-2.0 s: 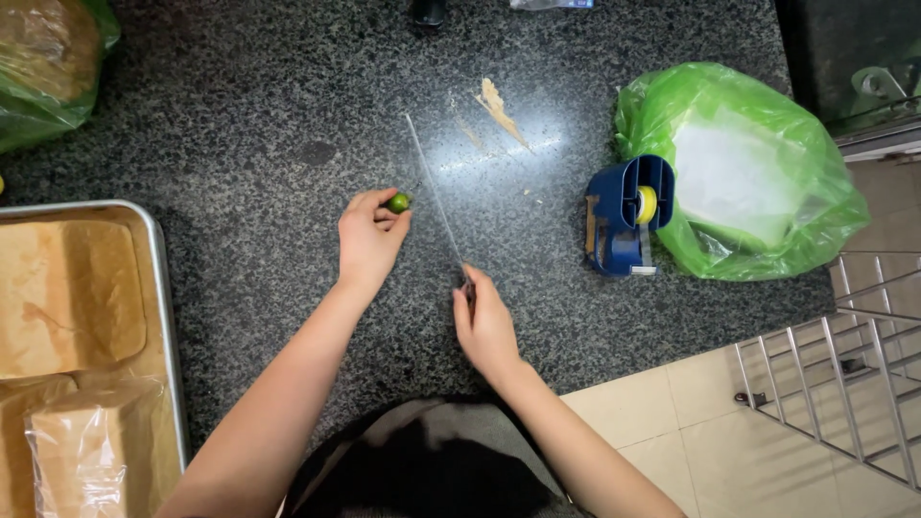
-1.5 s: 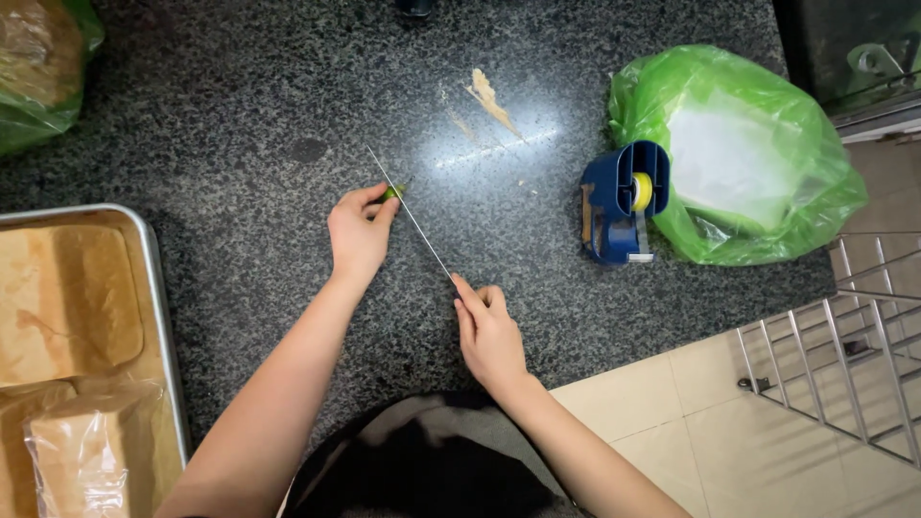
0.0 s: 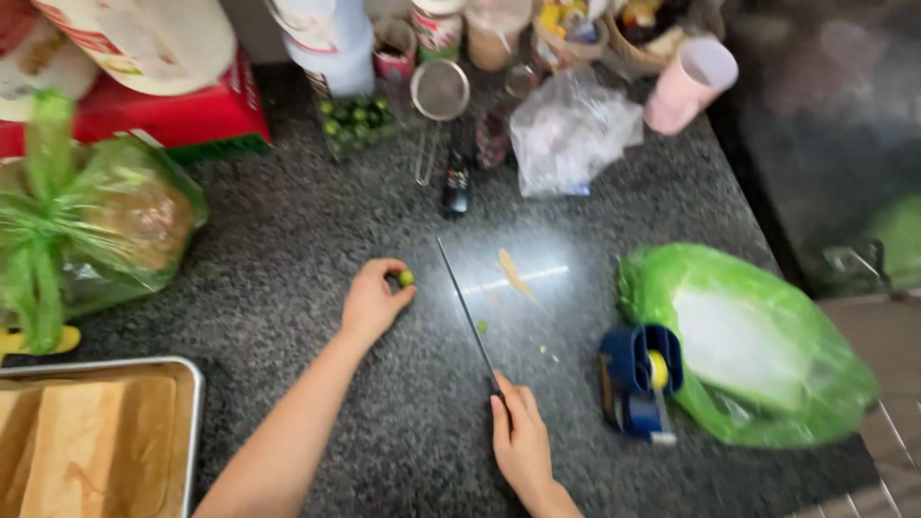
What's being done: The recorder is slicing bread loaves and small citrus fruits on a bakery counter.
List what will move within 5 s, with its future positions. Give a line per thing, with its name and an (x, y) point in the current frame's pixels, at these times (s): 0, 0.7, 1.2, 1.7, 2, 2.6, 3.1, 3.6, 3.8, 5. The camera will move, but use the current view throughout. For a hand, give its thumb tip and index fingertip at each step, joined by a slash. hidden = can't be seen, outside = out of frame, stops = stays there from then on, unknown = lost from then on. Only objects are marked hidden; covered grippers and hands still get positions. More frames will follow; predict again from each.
long serrated bread knife: (471, 321) (484, 294) (483, 284) (482, 290) (483, 308) (454, 399) (459, 415) (450, 400) (442, 381) (471, 424)
small green citrus fruit: hidden hidden hidden (389, 149) (420, 312) (433, 382) (431, 385) (434, 388) (434, 388) (437, 403)
left hand: (408, 293)/(402, 272) (358, 122)/(367, 114) (374, 164)/(362, 155) (387, 167)/(374, 153) (410, 323)/(415, 289) (443, 386)/(430, 371) (436, 394)/(424, 376) (438, 396)/(425, 377) (436, 394)/(423, 376) (446, 409)/(433, 392)
right hand: (494, 404)/(495, 379) (494, 379)/(498, 358) (494, 371)/(497, 352) (491, 380)/(498, 362) (496, 396)/(499, 382) (493, 480)/(488, 456) (499, 497)/(492, 471) (492, 483)/(479, 459) (477, 462)/(471, 439) (511, 510)/(506, 481)

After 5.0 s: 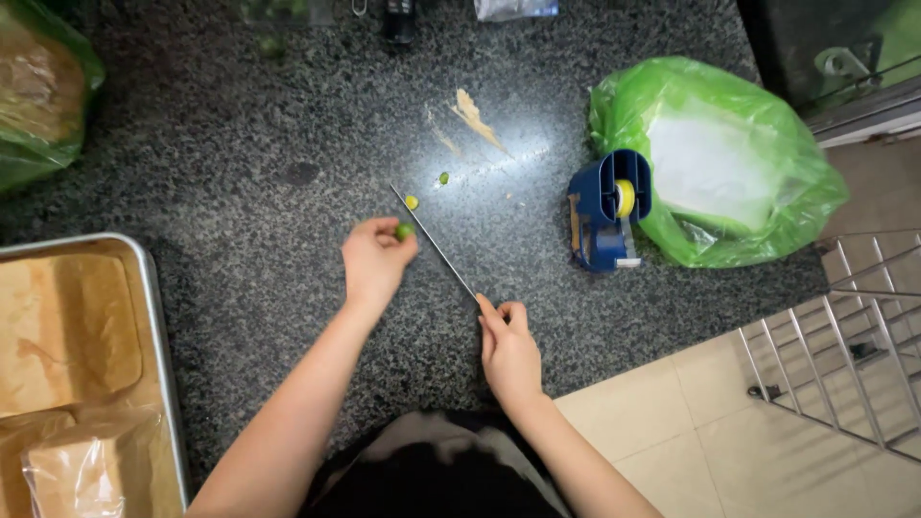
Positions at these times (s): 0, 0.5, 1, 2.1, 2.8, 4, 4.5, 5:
long serrated bread knife: (440, 252) (444, 198) (410, 150) (408, 150) (403, 147) (403, 235) stops
small green citrus fruit: (269, 46) (269, 46) hidden (324, 139) (312, 145) stops
small green citrus fruit: (403, 230) (333, 153) (330, 130) stops
left hand: (414, 240)/(400, 227) (343, 169)/(328, 142) (274, 47)/(245, 26) (320, 153)/(311, 135) outside (388, 238)/(374, 221) stops
right hand: (482, 322)/(478, 299) (470, 278)/(469, 256) (440, 218)/(446, 196) (438, 214)/(443, 199) (437, 218)/(441, 193) (453, 304)/(443, 282) (458, 314)/(445, 282) (453, 308)/(440, 274)

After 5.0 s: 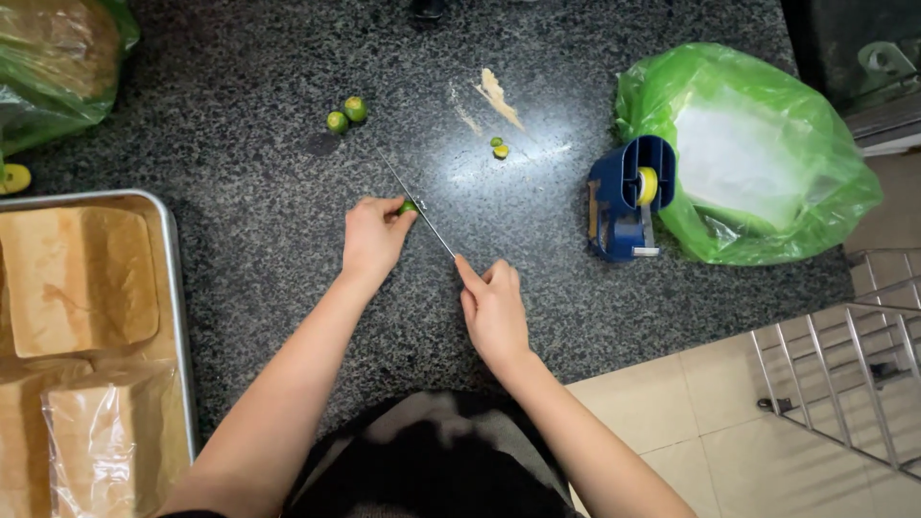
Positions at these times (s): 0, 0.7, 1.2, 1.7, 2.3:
long serrated bread knife: (427, 220) (419, 217) (426, 230) (416, 218) (447, 248)
right hand: (467, 291)/(457, 257) (464, 285)/(450, 252) (475, 303)/(459, 271) (458, 289)/(445, 259) (499, 316)/(486, 288)

